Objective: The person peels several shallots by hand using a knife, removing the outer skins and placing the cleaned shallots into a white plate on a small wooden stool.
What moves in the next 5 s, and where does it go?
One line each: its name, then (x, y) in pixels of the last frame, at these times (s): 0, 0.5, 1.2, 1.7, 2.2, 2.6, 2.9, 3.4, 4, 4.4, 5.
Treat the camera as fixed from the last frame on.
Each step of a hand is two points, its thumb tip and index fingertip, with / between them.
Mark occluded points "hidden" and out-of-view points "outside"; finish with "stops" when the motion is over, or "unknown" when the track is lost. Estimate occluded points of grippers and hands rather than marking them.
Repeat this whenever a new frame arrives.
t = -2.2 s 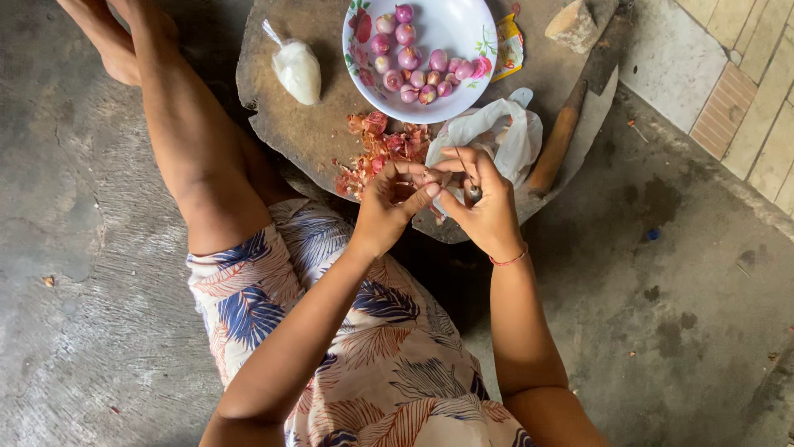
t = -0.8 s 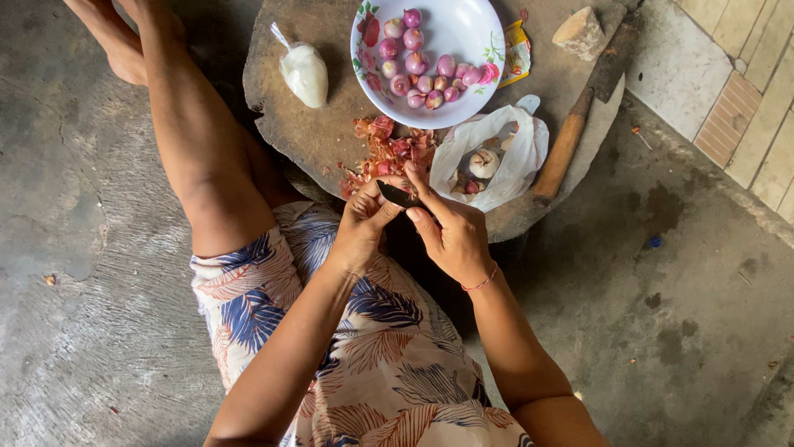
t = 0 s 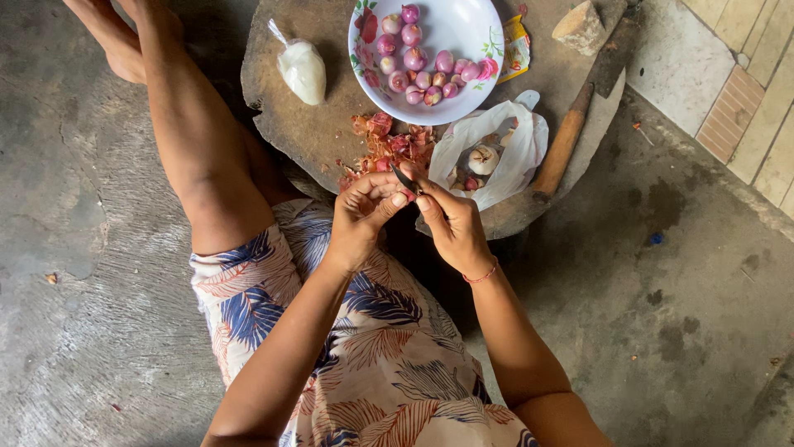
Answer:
small paring knife: (408, 183) (408, 173) (419, 159) (398, 184) (402, 186) (420, 173) (422, 171) (416, 173) (398, 186) stops
small purple shallot: (408, 195) (406, 185) (400, 181) (395, 174) (392, 180) (397, 182) (396, 181) (392, 179) stops
left hand: (402, 199)/(402, 181) (399, 189)/(405, 175) (387, 188)/(399, 172) (383, 182)/(389, 164) (384, 186)/(387, 168) (386, 189)/(392, 169) (387, 189)/(396, 168) (383, 184)/(388, 163) (384, 187)/(377, 172) (384, 186)/(380, 171) (388, 186)/(392, 161)
right hand: (421, 201)/(412, 172) (417, 188)/(411, 158) (426, 177)/(424, 139) (407, 206)/(403, 165) (412, 206)/(401, 173) (425, 191)/(414, 161) (426, 185)/(415, 161) (420, 194)/(423, 150) (408, 206)/(397, 171) (418, 198)/(404, 173) (411, 203)/(401, 169)

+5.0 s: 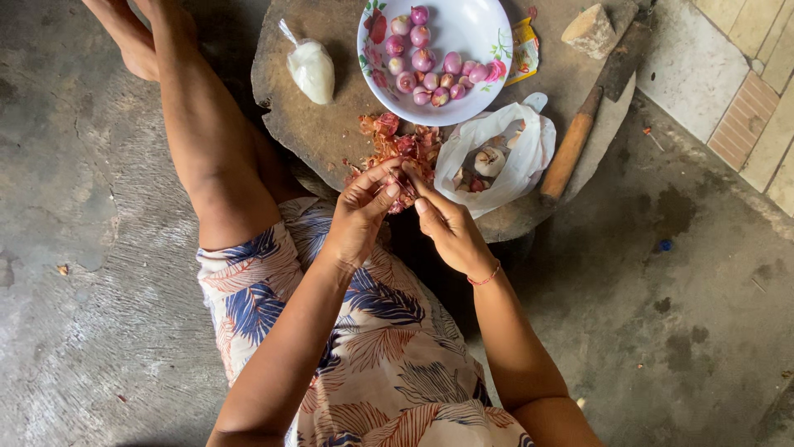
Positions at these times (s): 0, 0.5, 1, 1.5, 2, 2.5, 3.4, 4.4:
small paring knife: (407, 187) (433, 180) (458, 188) (453, 167) (409, 189) (404, 189) (441, 168) (421, 179)
left hand: (393, 186)/(398, 162) (389, 183)/(397, 164) (386, 183)/(405, 174) (400, 193)/(409, 177) (390, 183)/(403, 171) (392, 185)/(398, 177) (399, 188)/(412, 175) (402, 192)/(399, 173)
right hand: (417, 204)/(407, 170) (437, 188)/(422, 170) (430, 186)/(428, 165) (410, 194)/(419, 181) (420, 209)/(414, 166) (416, 205)/(413, 167) (445, 181)/(435, 154) (431, 192)/(421, 166)

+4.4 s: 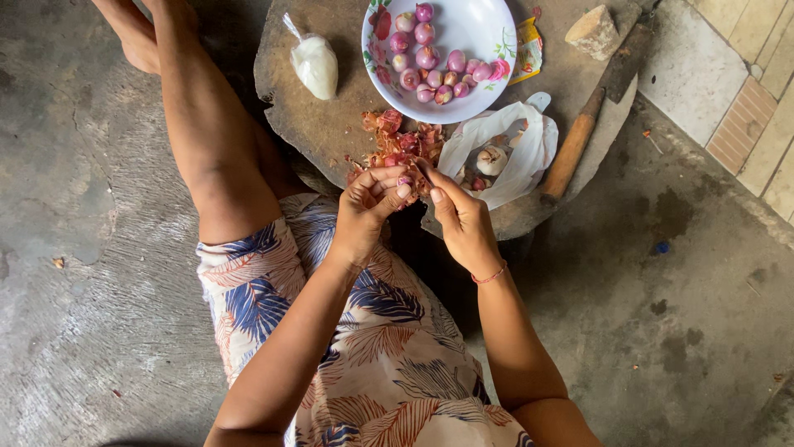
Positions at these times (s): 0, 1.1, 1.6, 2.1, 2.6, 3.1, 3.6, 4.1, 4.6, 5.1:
small paring knife: (424, 178) (416, 175) (429, 170) (426, 177) (409, 191) (408, 189) (430, 179) (427, 182) (421, 185) (430, 175)
left hand: (405, 190)/(402, 172) (406, 190)/(405, 175) (397, 185)/(398, 165) (400, 186)/(403, 164) (408, 196)/(403, 172) (410, 201)/(386, 159) (414, 200)/(396, 160) (401, 194)/(398, 170) (402, 196)/(397, 175) (394, 189)/(399, 169)
right hand: (433, 191)/(424, 165) (429, 188)/(420, 160) (436, 190)/(427, 155) (427, 197)/(421, 156) (422, 208)/(415, 168) (424, 204)/(413, 171) (435, 190)/(426, 163) (429, 203)/(424, 164) (431, 200)/(422, 172) (436, 193)/(428, 162)

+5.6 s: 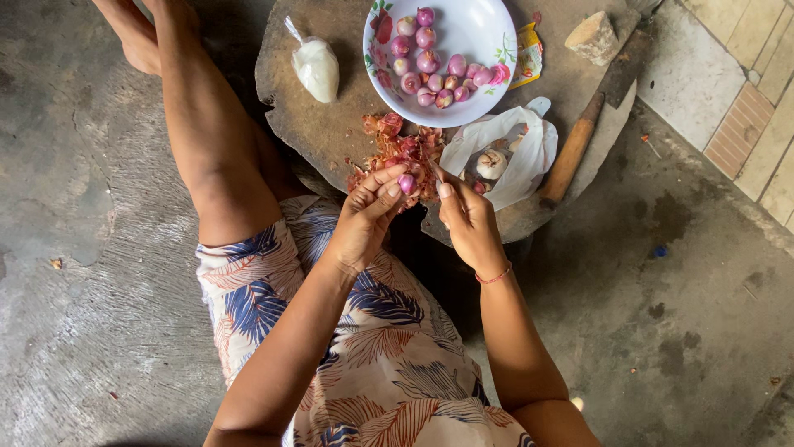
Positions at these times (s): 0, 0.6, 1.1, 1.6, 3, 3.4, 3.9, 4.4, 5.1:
small paring knife: (437, 174) (465, 189) (449, 199) (471, 155) (510, 186) (480, 176) (478, 184) (463, 192) (439, 176)
small purple shallot: (407, 184) (409, 187) (411, 190) (439, 161) (420, 45) stops
small reddish shallot: hidden hidden hidden hidden (484, 184) (474, 184) (450, 186) (419, 188) (412, 182)
left hand: (395, 190)/(403, 168) (411, 198)/(411, 177) (408, 197)/(411, 182) (407, 183)/(409, 164) (469, 254)/(473, 207) (460, 253)/(463, 210) (455, 217)/(444, 180) (415, 197)/(412, 184) (397, 183)/(399, 175)
right hand: (441, 188)/(430, 168) (438, 188)/(439, 163) (416, 202)/(419, 180) (439, 164)/(444, 159) (490, 208)/(505, 190) (484, 198)/(482, 183) (460, 197)/(461, 175) (424, 203)/(432, 178) (410, 185)/(417, 167)

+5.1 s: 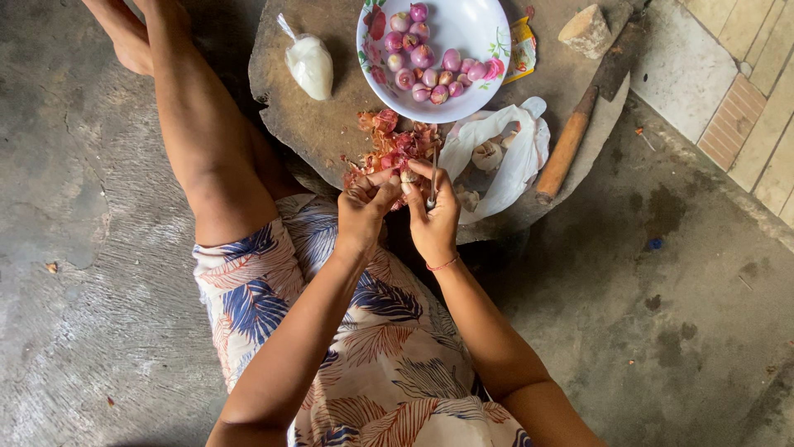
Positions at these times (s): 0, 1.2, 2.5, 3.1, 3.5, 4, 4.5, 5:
small paring knife: (434, 174) (442, 165) (402, 195) (398, 199) (393, 198) (403, 189) (406, 178) (435, 161)
small reddish shallot: (407, 180) (415, 190) hidden hidden hidden (403, 201) (402, 185) (402, 196)
left hand: (392, 182)/(394, 174) (422, 201)/(410, 183) (402, 202)/(400, 181) (396, 207)/(389, 194) (391, 204)/(392, 198) (396, 203)/(400, 189) (390, 191)/(392, 177) (387, 198)/(396, 185)
right hand: (406, 183)/(411, 166) (422, 183)/(424, 184) (410, 215)/(414, 166) (406, 213)/(395, 174) (404, 210)/(399, 170) (415, 204)/(403, 180) (415, 197)/(408, 172) (435, 174)/(426, 149)

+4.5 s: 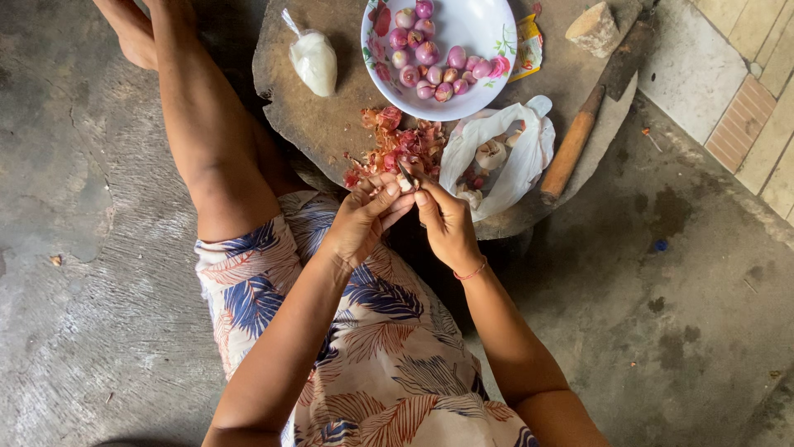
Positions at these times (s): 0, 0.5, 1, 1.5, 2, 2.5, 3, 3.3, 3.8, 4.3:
small paring knife: (408, 175) (438, 159) (420, 169) (399, 183) (419, 174) (400, 186) (413, 178) (397, 188) (408, 182) (402, 188)
small reddish shallot: (404, 183) (404, 194) (392, 179) (390, 181) (392, 175) (386, 183) (389, 177) stops
left hand: (392, 188)/(395, 175) (390, 196)/(398, 182) (389, 190)/(387, 165) (389, 191)/(384, 170) (386, 188)/(386, 162) (388, 189)/(380, 173) (384, 187)/(383, 163) stops
right hand: (418, 195)/(410, 170) (437, 172)/(429, 147) (422, 186)/(422, 144) (415, 201)/(405, 171) (421, 194)/(415, 159) (412, 202)/(403, 173) (420, 199)/(410, 168) (409, 206)/(403, 171) stops

